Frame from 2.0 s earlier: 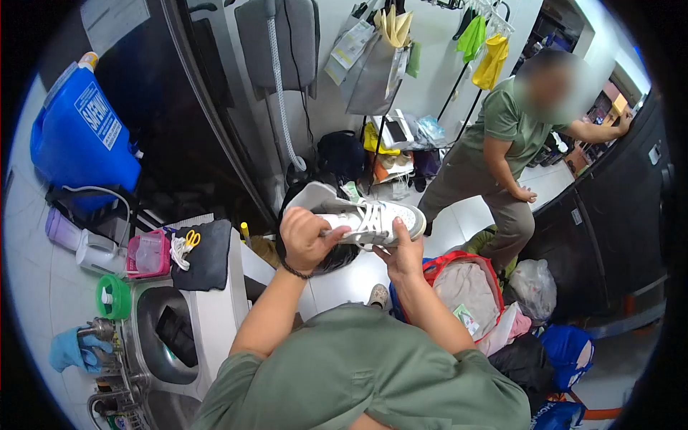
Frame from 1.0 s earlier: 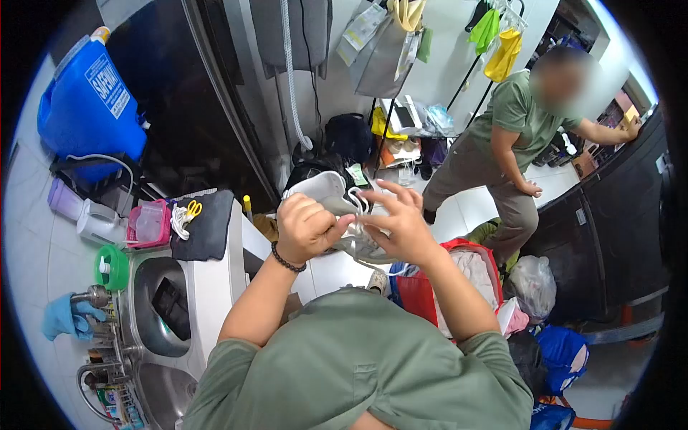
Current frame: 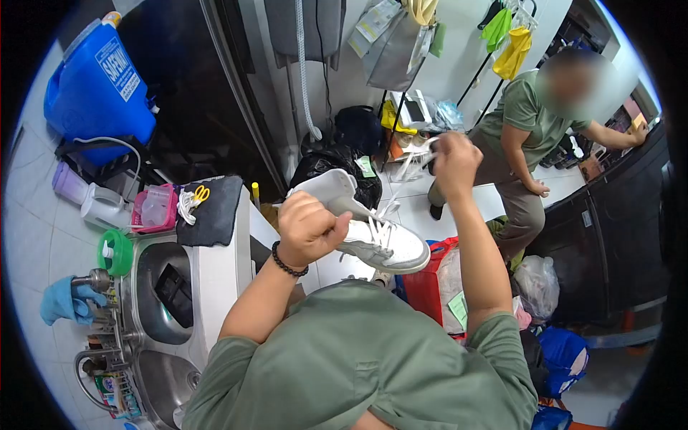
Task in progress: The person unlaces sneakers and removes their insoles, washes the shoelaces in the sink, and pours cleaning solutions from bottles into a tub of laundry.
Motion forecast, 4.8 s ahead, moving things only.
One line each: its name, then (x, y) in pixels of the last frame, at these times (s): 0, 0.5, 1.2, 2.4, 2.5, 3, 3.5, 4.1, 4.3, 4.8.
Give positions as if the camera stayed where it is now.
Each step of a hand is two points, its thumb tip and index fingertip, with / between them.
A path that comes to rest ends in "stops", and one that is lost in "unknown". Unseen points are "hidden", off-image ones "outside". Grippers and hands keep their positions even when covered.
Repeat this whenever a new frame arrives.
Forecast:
white and grey high-top sneaker: (368, 234) (374, 211) (399, 191) (351, 176) (352, 175) (343, 172) (341, 165) (361, 224) (349, 235) (397, 248)
white shoelace: (398, 193) (390, 215) (400, 180) (402, 212) (402, 209) (410, 213) (392, 214) (373, 202) (359, 213) (387, 251)
left hand: (349, 213)/(325, 231) (366, 222)/(345, 230) (364, 202)/(366, 191) (315, 163)/(314, 156) (315, 161)/(314, 154) (306, 160)/(305, 153) (308, 158)/(308, 151) (340, 202)/(341, 194) (338, 212)/(342, 205) (364, 210)/(360, 193)
right hand: (436, 145)/(438, 141) (419, 209)/(415, 207) (402, 198)/(411, 195) (472, 279)/(449, 284) (467, 270)/(450, 278) (498, 273)/(477, 281) (452, 280)/(449, 281) (386, 239)/(387, 235) (383, 253)/(381, 246) (391, 257)/(407, 243)

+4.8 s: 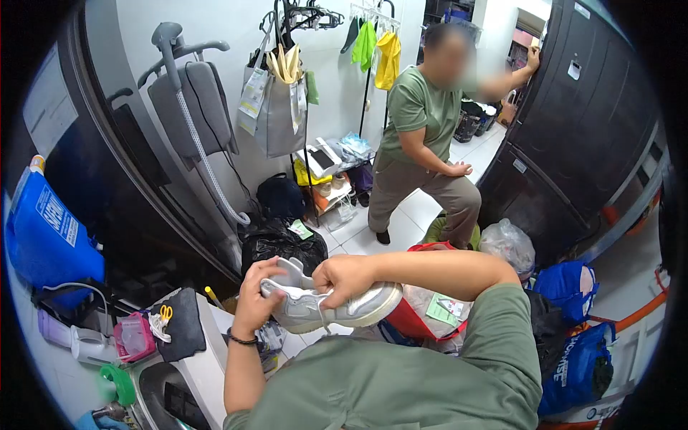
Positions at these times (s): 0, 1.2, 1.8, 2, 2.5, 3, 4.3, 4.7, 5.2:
white and grey high-top sneaker: (328, 301) (312, 283) (278, 282) (278, 289) (289, 294) (286, 292) (269, 282) (296, 285) (311, 281)
white shoelace: (323, 306) (325, 276) (292, 286) (299, 279) (302, 295) (342, 244) (296, 275) (311, 268) (300, 266)
left hand: (284, 284)/(279, 270) (282, 275)/(267, 285) (252, 273)/(235, 287) (260, 277)/(244, 288) (271, 287)/(257, 299) (263, 290)/(247, 302) (279, 294)/(269, 312) (295, 301)/(281, 297) (284, 282)/(282, 279)
right hand: (327, 311)/(337, 293) (323, 264)/(334, 257) (359, 260)/(342, 213) (309, 291)/(301, 283) (314, 302)/(311, 295) (392, 176)/(395, 178) (294, 281)/(302, 281) (311, 270)/(316, 280) (298, 269)/(310, 274)

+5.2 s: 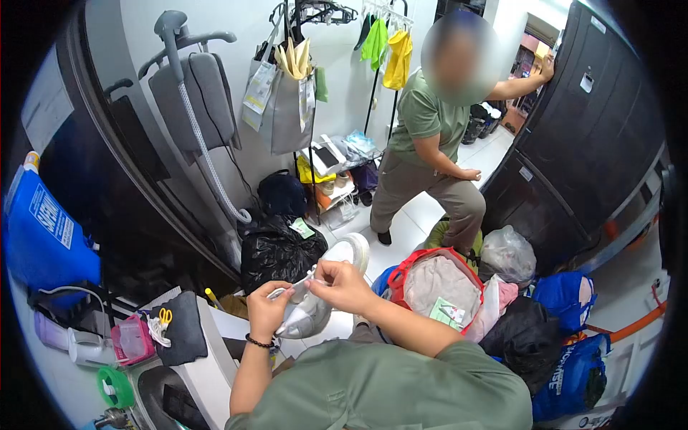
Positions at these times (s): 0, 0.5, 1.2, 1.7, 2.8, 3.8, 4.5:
white and grey high-top sneaker: (320, 292) (303, 276) (304, 266) (295, 264) (277, 274) (274, 283) (261, 340)
white shoelace: (310, 277) (319, 282) (345, 278) (339, 261) (284, 268) (280, 278) (271, 327)
left hand: (291, 291)/(289, 289) (265, 275)/(266, 269) (262, 264)/(263, 259) (266, 268)/(271, 262) (246, 281)/(247, 278) (244, 291)/(246, 288) (226, 354)/(217, 349)
right hand: (308, 281)/(320, 286) (327, 285)/(316, 296) (406, 286)/(398, 303) (377, 256)/(386, 243) (428, 366)/(429, 365) (422, 354)/(424, 350) (277, 297)/(273, 267)

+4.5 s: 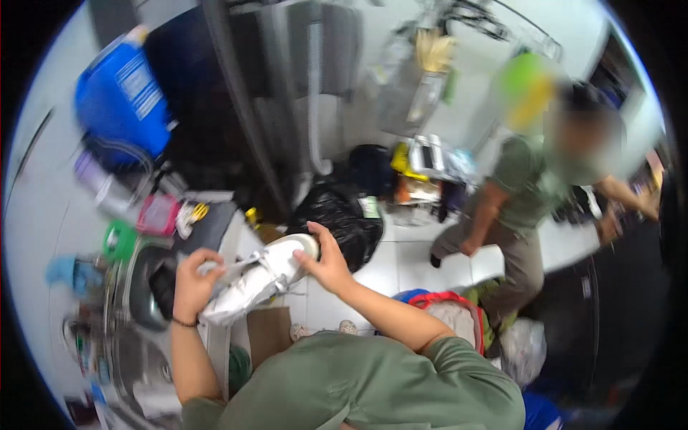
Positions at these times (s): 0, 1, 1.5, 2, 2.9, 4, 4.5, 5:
white and grey high-top sneaker: (258, 279) (182, 285) (183, 289) (185, 289) (188, 289) (183, 288) (184, 280) (191, 278)
white shoelace: (274, 274) (192, 286) (206, 272) (196, 281) (221, 247) (199, 292) (200, 301) (202, 301)
left hand: (222, 272)/(218, 263) (176, 291)/(170, 282) (192, 302)/(189, 302) (195, 302)/(192, 302) (195, 303)/(194, 304) (198, 298)/(193, 296) (199, 299)/(196, 299) (206, 291)/(194, 274)
right hand: (296, 253)/(311, 226) (199, 298)/(197, 298) (207, 259)/(209, 257) (199, 277)/(196, 272) (230, 190)/(228, 179) (212, 297)/(209, 291) (208, 304)/(210, 297) (207, 315)/(219, 308)

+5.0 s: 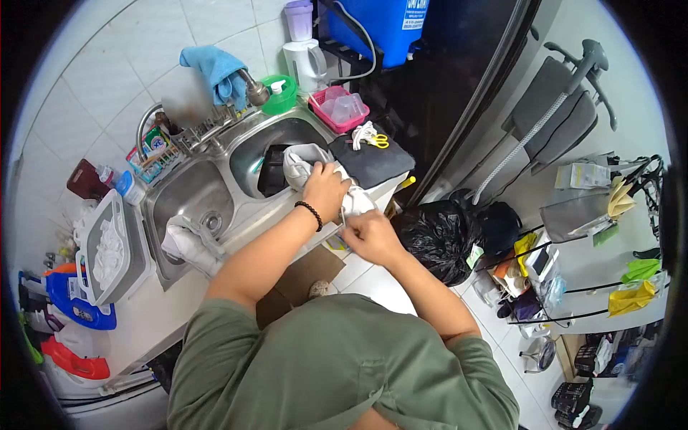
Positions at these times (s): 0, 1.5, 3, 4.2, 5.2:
white and grey high-top sneaker: (196, 247) (196, 247) (196, 247) (243, 214) (109, 179)
white shoelace: (346, 218) (512, 337) (377, 140) (120, 305) (174, 184)
left hand: (339, 208)/(344, 185) (456, 302)/(467, 237) (368, 186)/(333, 165) (93, 324)/(104, 296) (173, 179)/(176, 188)
right hand: (340, 233)/(356, 238) (502, 333)/(508, 335) (379, 142)/(373, 135) (268, 203)/(266, 185) (186, 147)/(183, 141)

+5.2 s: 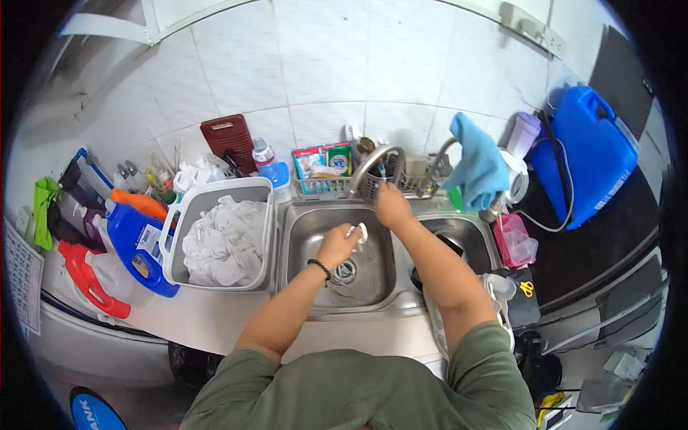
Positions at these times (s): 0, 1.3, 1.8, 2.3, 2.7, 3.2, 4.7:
white shoelace: (357, 233) (329, 227) (346, 249) (358, 240) (373, 259) (356, 271) (347, 281)
left hand: (361, 230)/(354, 237) (315, 214)/(343, 211) (331, 205)/(341, 220) (348, 206)/(360, 218) (361, 248)/(387, 251) (347, 247)/(354, 259) (338, 259)/(343, 265)
right hand: (381, 198)/(379, 188) (333, 197)/(337, 205) (376, 191)/(370, 207) (377, 237)/(356, 243) (360, 243)/(368, 250) (464, 235)/(472, 236) (511, 213)/(525, 207)

